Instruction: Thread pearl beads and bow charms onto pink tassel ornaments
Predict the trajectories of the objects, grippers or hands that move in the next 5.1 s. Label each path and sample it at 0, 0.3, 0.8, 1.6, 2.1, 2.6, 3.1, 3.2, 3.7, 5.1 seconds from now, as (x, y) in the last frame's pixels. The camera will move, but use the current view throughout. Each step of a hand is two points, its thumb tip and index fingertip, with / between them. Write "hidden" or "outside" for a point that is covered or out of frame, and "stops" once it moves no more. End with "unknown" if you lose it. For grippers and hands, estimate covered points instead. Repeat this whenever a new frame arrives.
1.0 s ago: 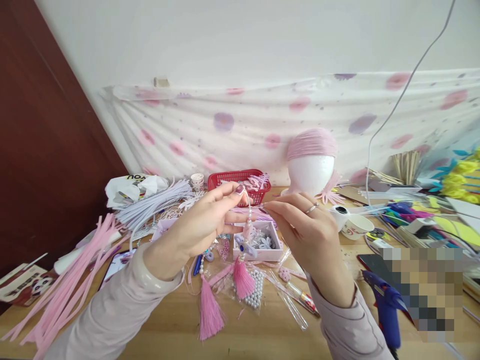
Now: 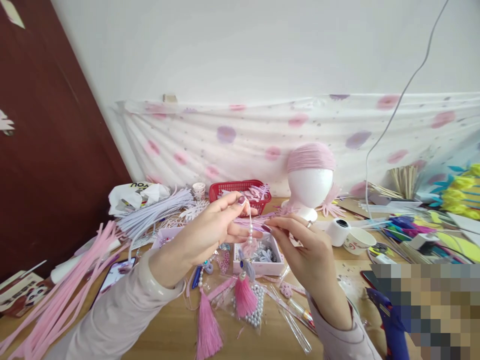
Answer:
pink tassel ornament with pearls, pink flower bead and bow: (246, 268) (245, 267) (242, 268) (240, 271) (242, 274) (238, 281) (237, 277) (238, 277) (238, 275) (246, 281)
left hand: (245, 201)/(249, 204) (248, 200)/(253, 206) (247, 201)/(251, 209) (246, 204)/(255, 203) (248, 206)/(257, 201) (251, 201)/(257, 211) (249, 204)/(252, 212) (248, 206)/(254, 211) (256, 206)/(262, 211) (263, 205)/(267, 213)
right hand: (273, 224)/(265, 226) (269, 227)/(260, 232) (263, 231)/(254, 239) (266, 229)/(253, 230) (275, 233)/(259, 231) (271, 234)/(258, 235) (267, 236)/(255, 235) (267, 236)/(254, 236) (267, 236)/(255, 235) (282, 235)/(266, 233)

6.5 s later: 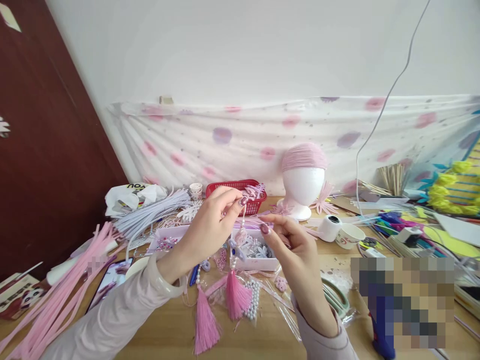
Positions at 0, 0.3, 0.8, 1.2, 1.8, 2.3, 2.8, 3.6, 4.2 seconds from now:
pink tassel ornament with pearls, pink flower bead and bow: (235, 264) (239, 268) (234, 268) (232, 267) (233, 259) (245, 256) (314, 216) (309, 258) (309, 258)
left hand: (241, 201)/(247, 206) (238, 203)/(244, 209) (234, 208)/(240, 215) (233, 208)/(239, 216) (232, 196)/(233, 206) (234, 189)/(239, 192) (316, 135)/(327, 141) (287, 240)/(290, 242) (225, 296)/(232, 302)
right hand: (263, 226)/(259, 222) (243, 223)/(239, 222) (236, 227)/(239, 233) (237, 228)/(242, 235) (274, 235)/(282, 254) (285, 244)/(281, 256) outside (318, 284)/(312, 296) (237, 301)/(239, 321)

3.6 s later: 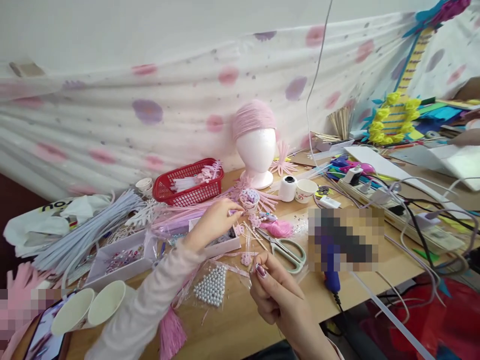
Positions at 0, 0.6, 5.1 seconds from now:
pink tassel ornament with pearls and blue bow: (171, 326) (171, 326) (166, 309)
left hand: (241, 216)/(245, 217) (170, 307)/(178, 311) (164, 341)/(175, 326)
right hand: (258, 264)/(257, 276) (176, 313)/(189, 326) unknown

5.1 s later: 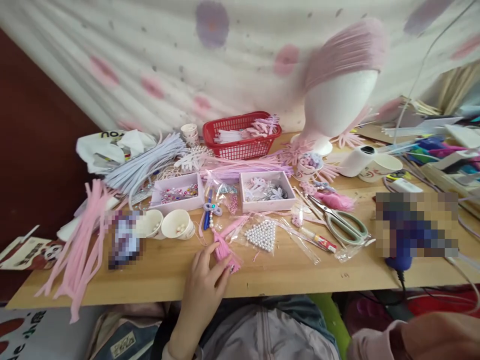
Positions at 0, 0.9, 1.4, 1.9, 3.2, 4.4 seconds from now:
pink tassel ornament with pearls and blue bow: (221, 243) (209, 209) (212, 219) (213, 266) (214, 272) (216, 234)
left hand: (223, 265)/(230, 257) (225, 213)/(230, 192) (215, 214)/(225, 208) (223, 207)/(217, 205) (221, 207)/(222, 207) (209, 188)/(208, 187)

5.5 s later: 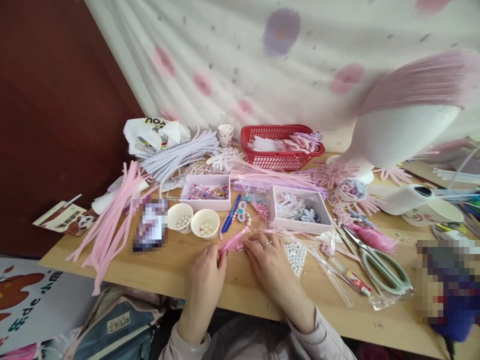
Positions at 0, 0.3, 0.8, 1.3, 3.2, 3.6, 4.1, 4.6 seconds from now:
plain pink tassel with cord loop: hidden hidden (252, 245) (253, 247) (288, 302) (261, 291) (261, 279) hidden
scissors with pale green handles: (375, 261) (375, 261) (375, 261) (375, 261) hidden (367, 352) outside (327, 338)
left hand: (220, 253)/(223, 253) (214, 247)/(217, 245) (218, 253)/(226, 245) (218, 254)/(226, 242) (299, 251)/(294, 269) (282, 303)/(277, 293) (269, 293)/(269, 289) (267, 296)/(288, 289)
right hand: (250, 248)/(241, 245) (246, 253)/(240, 254) (241, 261)/(236, 261) (256, 241)/(252, 243) unknown

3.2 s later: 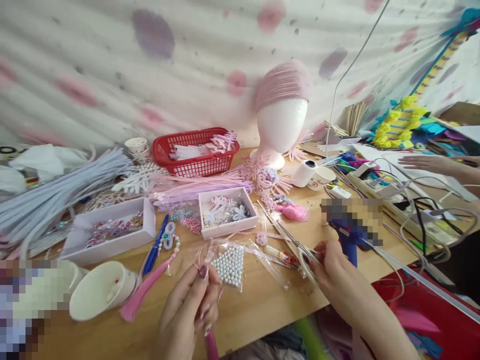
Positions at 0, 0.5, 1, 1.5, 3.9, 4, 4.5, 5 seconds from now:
plain pink tassel with cord loop: (210, 335) outside (178, 333) hidden (201, 313) (207, 315) (216, 307) (225, 305)
scissors with pale green handles: hidden (287, 336) outside (251, 353) (289, 239) (295, 242) stops
left hand: (209, 266)/(217, 285) outside/(195, 332) (173, 348)/(193, 327) (195, 336)/(215, 313) (199, 318)/(219, 320) (204, 318)/(224, 322) (215, 309)/(231, 308) (226, 310)/(236, 313)

